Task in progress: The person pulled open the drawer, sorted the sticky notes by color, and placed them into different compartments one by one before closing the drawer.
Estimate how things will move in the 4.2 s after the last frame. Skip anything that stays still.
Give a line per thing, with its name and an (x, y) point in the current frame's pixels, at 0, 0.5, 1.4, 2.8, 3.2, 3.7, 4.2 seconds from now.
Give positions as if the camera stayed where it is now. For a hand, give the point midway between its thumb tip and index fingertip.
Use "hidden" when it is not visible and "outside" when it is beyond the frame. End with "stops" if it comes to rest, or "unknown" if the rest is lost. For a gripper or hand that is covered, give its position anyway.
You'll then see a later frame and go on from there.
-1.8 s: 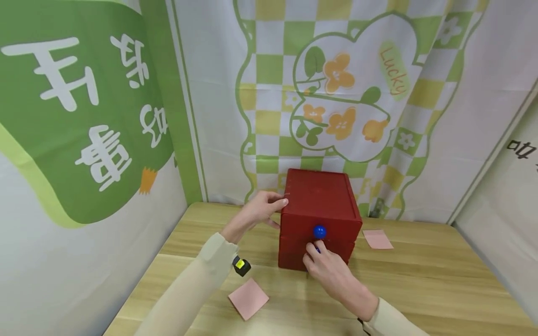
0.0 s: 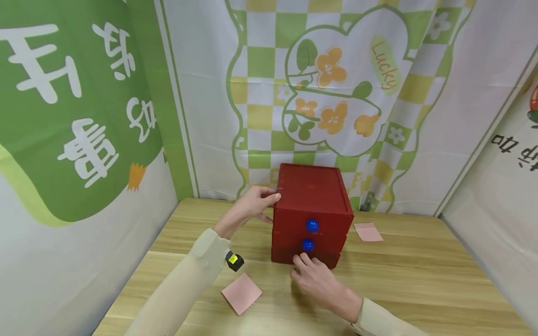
red drawer with blue knob: (304, 258) (305, 257) (305, 257) (307, 281) (307, 288) stops
right hand: (291, 269) (291, 267) (293, 269) (287, 328) outside (300, 299) (347, 249)

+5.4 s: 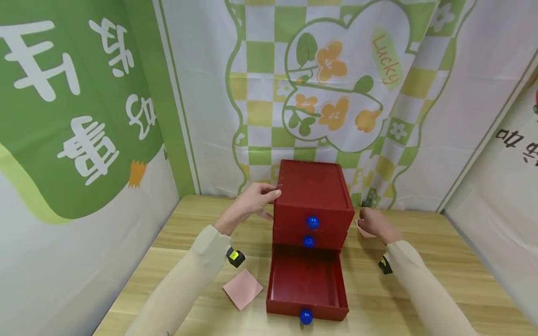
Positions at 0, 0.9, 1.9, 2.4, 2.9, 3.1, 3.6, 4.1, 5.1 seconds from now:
pink sticky note: (365, 230) hidden hidden (377, 216) (380, 214) (382, 213) (382, 213) (384, 222) (344, 252)
right hand: (352, 221) (351, 227) (359, 223) (374, 212) (376, 206) (378, 205) (380, 203) (383, 212) (339, 244)

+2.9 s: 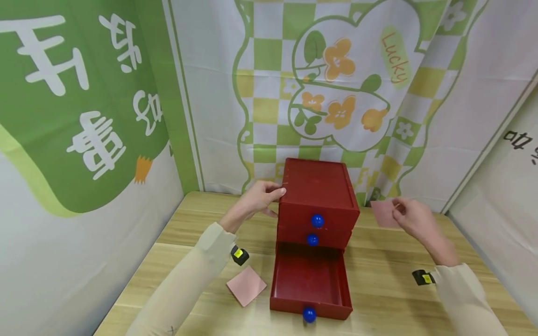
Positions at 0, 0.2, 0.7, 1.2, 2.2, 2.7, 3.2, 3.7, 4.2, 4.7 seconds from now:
pink sticky note: (386, 214) (387, 213) (388, 213) (390, 222) (350, 251) (329, 271) (326, 286) (325, 290) (320, 292) (320, 292)
right hand: (382, 206) (384, 205) (386, 203) (389, 212) (344, 243) (321, 256) (312, 270) (309, 275) (307, 272) (319, 237)

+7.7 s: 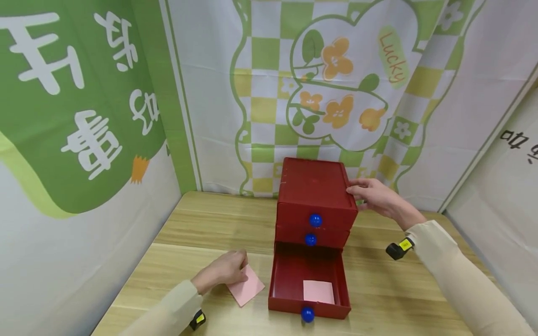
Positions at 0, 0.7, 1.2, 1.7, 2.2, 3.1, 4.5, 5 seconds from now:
pink sticky note: (245, 287) (246, 263) (261, 246) (279, 248) (289, 265) (295, 280) hidden (293, 277)
left hand: (239, 270) (239, 245) (251, 228) (266, 232) (278, 247) (284, 258) (300, 286) (308, 331)

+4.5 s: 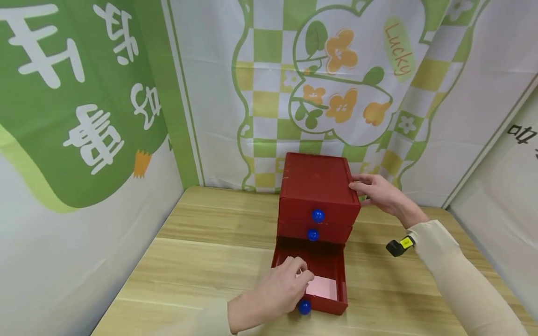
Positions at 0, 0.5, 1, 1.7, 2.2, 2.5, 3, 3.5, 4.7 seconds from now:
red drawer with blue knob: (308, 277) (308, 277) (308, 278) (308, 277) (309, 275) (309, 272) (309, 262) (310, 252) (311, 250)
left hand: (302, 281) (310, 325) (309, 321) (306, 328) (305, 317) (306, 309) (305, 282) (303, 265) (308, 265)

